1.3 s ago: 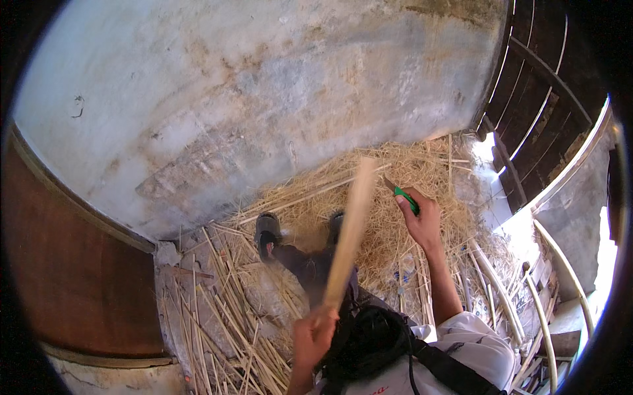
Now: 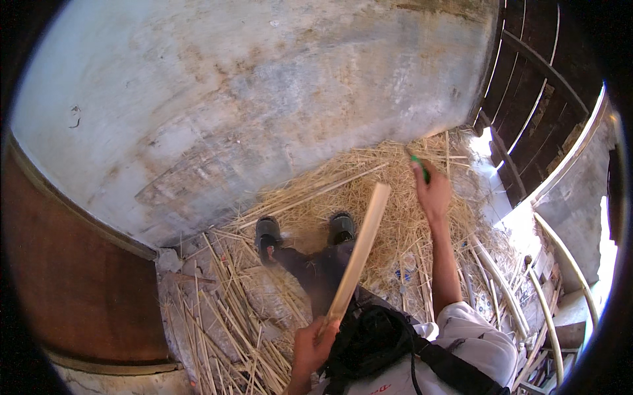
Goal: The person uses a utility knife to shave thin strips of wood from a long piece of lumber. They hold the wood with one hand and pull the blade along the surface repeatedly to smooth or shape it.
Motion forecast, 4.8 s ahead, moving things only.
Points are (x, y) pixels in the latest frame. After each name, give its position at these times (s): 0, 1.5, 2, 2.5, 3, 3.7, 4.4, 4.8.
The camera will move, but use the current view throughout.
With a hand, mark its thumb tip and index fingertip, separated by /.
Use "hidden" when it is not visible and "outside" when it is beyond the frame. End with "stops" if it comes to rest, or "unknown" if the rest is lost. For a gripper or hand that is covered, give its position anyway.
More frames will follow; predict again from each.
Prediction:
long flat bamboo strip: (358, 259) (354, 253) (360, 252) (361, 255) (360, 249) (351, 245) (356, 259) (327, 260)
green utility knife: (418, 165) (396, 230) (396, 230) (401, 229) (393, 243) (367, 271) (395, 222) (407, 208)
left hand: (334, 322)/(334, 325) (337, 312)/(341, 315) (341, 307)/(344, 315) (351, 310)/(348, 304) (347, 308)/(345, 297) (341, 305)/(343, 297) (345, 320)/(344, 312) (328, 314)/(321, 307)
right hand: (413, 164)/(418, 169) (376, 240)/(373, 229) (370, 244)/(369, 245) (372, 242)/(372, 242) (368, 256)/(364, 243) (364, 283)/(363, 263) (390, 225)/(394, 210) (407, 212)/(403, 207)

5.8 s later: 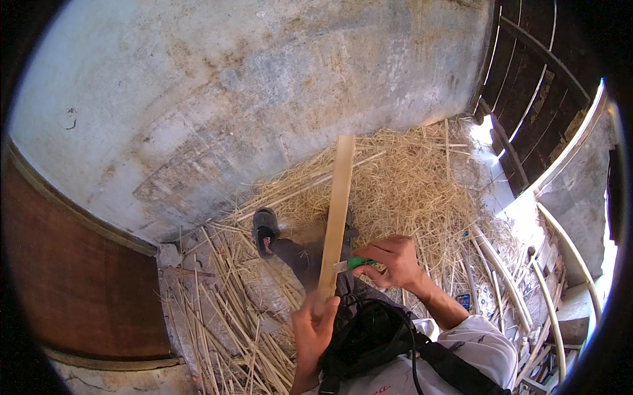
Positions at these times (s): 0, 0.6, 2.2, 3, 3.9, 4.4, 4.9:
long flat bamboo strip: (334, 229) (317, 254) (319, 252) (344, 233) (347, 238) (353, 237) (342, 235)
green utility knife: (356, 263) (406, 190) (406, 237) (396, 190) (392, 173) (407, 168) (409, 185)
left hand: (334, 297)/(329, 290) (315, 308)/(307, 306) (324, 301)/(319, 302) (343, 284)/(339, 284) stops
right hand: (354, 273)/(356, 257) (403, 194)/(403, 190) (398, 242)/(405, 230) (391, 187)/(381, 188) (374, 169)/(377, 167) (386, 165)/(385, 167) (391, 188)/(392, 187)

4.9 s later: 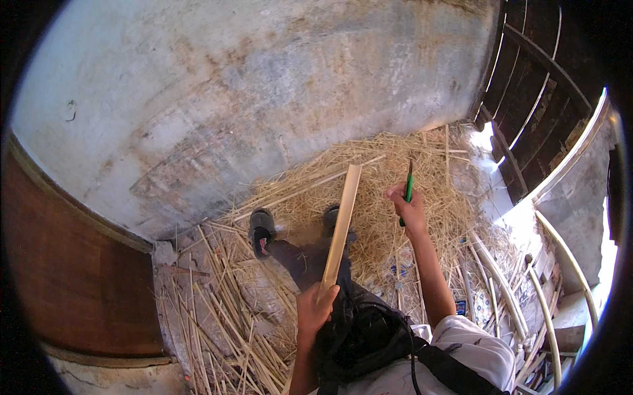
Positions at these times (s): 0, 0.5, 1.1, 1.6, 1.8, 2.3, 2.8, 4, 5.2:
green utility knife: (408, 190) (400, 206) (368, 240) (351, 269) (350, 269) (355, 262) (365, 231) (376, 211) (391, 166)
right hand: (390, 192)/(392, 191) (386, 213)/(393, 198) (363, 250)/(365, 237) (351, 277)/(353, 265) (349, 277)/(351, 266) (352, 272)/(355, 259) (359, 238)/(363, 229) (366, 211)/(367, 203) (373, 168)/(371, 164)

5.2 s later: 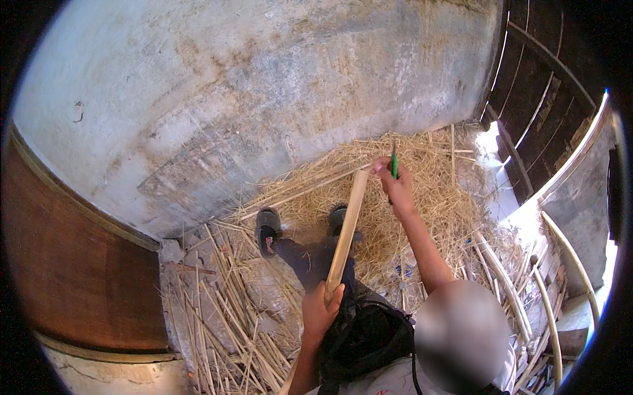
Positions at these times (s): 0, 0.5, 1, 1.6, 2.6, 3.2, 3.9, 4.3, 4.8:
long flat bamboo strip: (344, 243) (344, 232) (356, 227) (340, 213) (318, 236) (328, 225) (340, 234) (341, 237) (339, 241)
green utility knife: (395, 166) (395, 199) (393, 201) (359, 264) (411, 190) (370, 242) (374, 230) (376, 227) (376, 217)
left hand: (342, 286)/(330, 291) (344, 285)/(332, 289) (335, 290)/(339, 287) (328, 283)/(331, 286) (316, 299)/(324, 305) (320, 295)/(330, 301) (324, 301)/(331, 304) (326, 305)/(330, 307) (325, 307)/(330, 310)
right hand: (377, 167)/(376, 164) (378, 201)/(372, 198) (369, 207)/(365, 206) (355, 275)/(357, 258) (403, 196)/(401, 194) (362, 255)/(362, 237) (366, 241)/(365, 222) (369, 236)/(367, 218) (369, 224)/(370, 206)

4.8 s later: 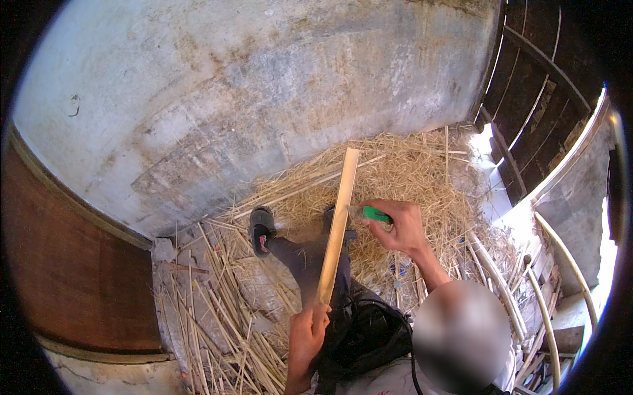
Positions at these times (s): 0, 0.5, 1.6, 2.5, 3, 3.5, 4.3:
long flat bamboo strip: (335, 238) (332, 248) (322, 234) (343, 207) (342, 208) (339, 211) (337, 236)
green utility knife: (373, 213) (373, 181) (406, 209) (350, 261) (348, 259) (348, 255) (366, 205)
left hand: (322, 304)/(326, 307) (321, 307)/(326, 312) (313, 296)/(324, 294) (327, 284)/(331, 292) (327, 282)/(329, 287) (324, 284)/(326, 289) (320, 299)/(318, 295)
right hand: (366, 220)/(367, 203) (364, 186)/(367, 176) (402, 210)/(410, 205) (349, 273)/(352, 256) (346, 270)/(350, 253) (345, 265)/(353, 249) (361, 209)/(365, 198)

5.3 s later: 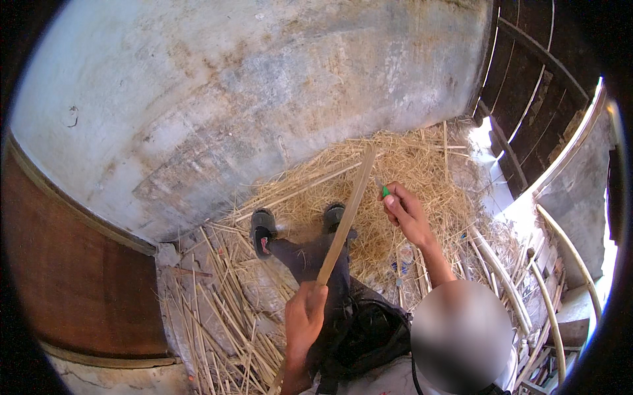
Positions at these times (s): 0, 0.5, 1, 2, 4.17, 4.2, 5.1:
long flat bamboo strip: (343, 229) (344, 233) (344, 242) (333, 240) (315, 238) (316, 238) (330, 238)
green utility knife: (386, 193) (402, 169) (401, 170) (383, 210) (381, 213) (385, 210) (378, 214)
left hand: (324, 288)/(319, 289) (326, 292)/(316, 291) (328, 294)/(315, 295) (322, 286)/(309, 288) (309, 286)/(300, 288) (308, 287)/(301, 288) (312, 290)/(308, 292)
right hand: (384, 198)/(381, 197) (380, 167)/(382, 149) (384, 166)/(388, 158) (371, 210)/(370, 203) (366, 220)/(365, 207) (367, 217)/(367, 203) (351, 220)/(353, 220)

